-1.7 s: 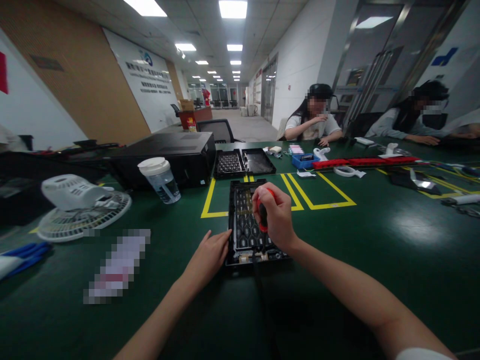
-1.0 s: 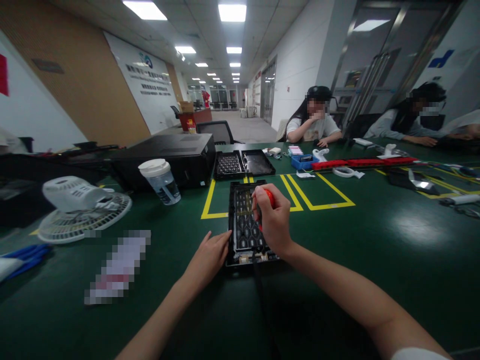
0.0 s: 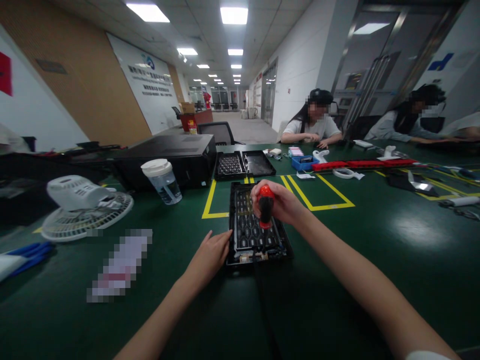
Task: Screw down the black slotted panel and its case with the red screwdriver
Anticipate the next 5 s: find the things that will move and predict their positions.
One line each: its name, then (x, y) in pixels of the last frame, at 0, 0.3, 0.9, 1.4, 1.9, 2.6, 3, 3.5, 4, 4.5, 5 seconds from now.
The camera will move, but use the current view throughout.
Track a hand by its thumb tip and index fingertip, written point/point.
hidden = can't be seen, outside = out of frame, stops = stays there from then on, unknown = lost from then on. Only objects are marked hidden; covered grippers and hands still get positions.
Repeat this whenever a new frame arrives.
right hand: (270, 186)/(259, 195) (282, 191)/(268, 197) (270, 192)/(266, 206) (264, 196)/(258, 215) (257, 197)/(251, 211) (257, 192)/(250, 203) (262, 192)/(257, 200) (268, 191)/(264, 202) (274, 189)/(268, 196) (268, 195)/(260, 201) (260, 200)/(253, 210)

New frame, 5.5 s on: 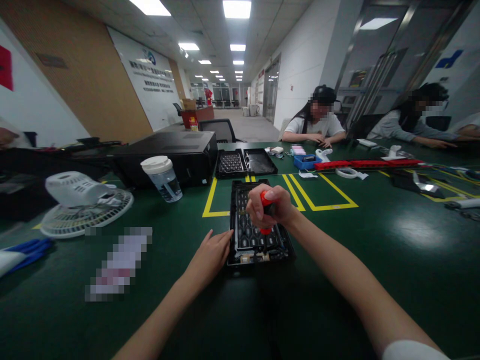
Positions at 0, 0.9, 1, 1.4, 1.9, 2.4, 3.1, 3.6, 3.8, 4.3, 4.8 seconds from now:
right hand: (267, 195)/(263, 214) (275, 189)/(270, 204) (277, 187)/(271, 202) (273, 186)/(269, 198) (274, 186)/(268, 197) (277, 197)/(271, 209) (270, 197)/(274, 218) (261, 195)/(262, 217) (262, 193)/(260, 215) (268, 193)/(263, 213) (270, 190)/(261, 206)

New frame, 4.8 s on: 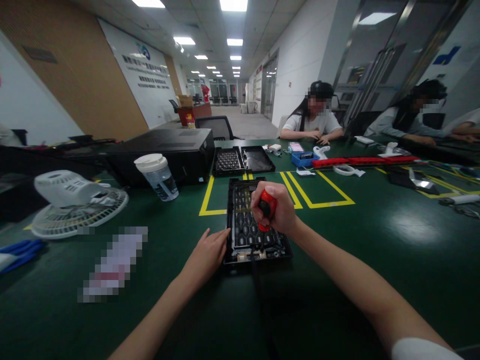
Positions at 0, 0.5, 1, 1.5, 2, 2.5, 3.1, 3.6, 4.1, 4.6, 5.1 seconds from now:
red and black screwdriver: (265, 215) (266, 214) (266, 214) (267, 215) (275, 213) (265, 216) (260, 215) (260, 216) (266, 216) (272, 212) (271, 213)
right hand: (266, 188)/(257, 204) (269, 184)/(259, 199) (272, 183)/(263, 197) (274, 183)/(265, 197) (291, 186)/(272, 196) (267, 190)/(257, 202) (260, 193)/(260, 210) (255, 194)/(256, 213) (259, 195)/(261, 213) (271, 186)/(269, 203) (268, 186)/(265, 201)

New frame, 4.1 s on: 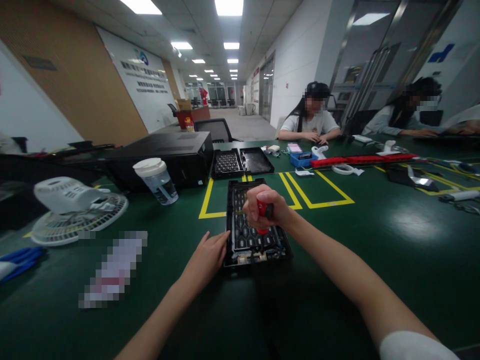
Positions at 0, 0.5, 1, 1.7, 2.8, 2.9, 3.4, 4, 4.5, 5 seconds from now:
right hand: (256, 197)/(259, 215) (268, 188)/(267, 205) (265, 188)/(263, 203) (266, 185)/(263, 201) (267, 181)/(254, 194) (266, 181)/(254, 193) (268, 189)/(256, 202) (261, 194)/(265, 217) (260, 198)/(261, 217) (255, 194)/(258, 213)

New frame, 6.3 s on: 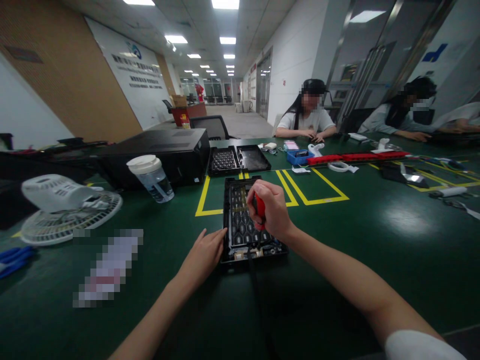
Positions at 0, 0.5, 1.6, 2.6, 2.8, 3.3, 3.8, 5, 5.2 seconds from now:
right hand: (256, 186)/(252, 202) (253, 183)/(251, 200) (265, 179)/(250, 192) (252, 189)/(255, 207) (248, 196)/(251, 217) (249, 188)/(250, 205) (252, 185)/(250, 203) (260, 182)/(255, 196) (260, 181)/(256, 195)

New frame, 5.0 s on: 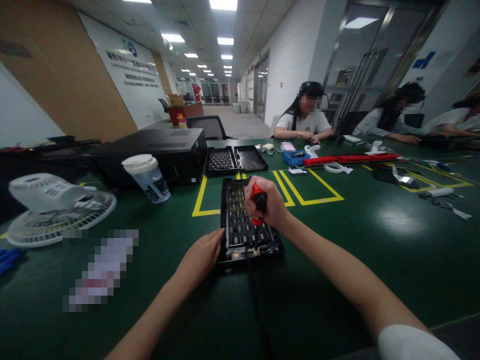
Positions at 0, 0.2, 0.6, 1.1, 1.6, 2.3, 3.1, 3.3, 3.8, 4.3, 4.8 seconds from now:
right hand: (258, 182)/(252, 196) (257, 181)/(253, 194) (257, 182)/(253, 196) (254, 179)/(250, 194) (258, 177)/(252, 191) (262, 179)/(253, 191) (250, 170)/(244, 188) (246, 172)/(245, 191) (249, 175)/(251, 198) (253, 182)/(255, 200) (254, 182)/(253, 198)

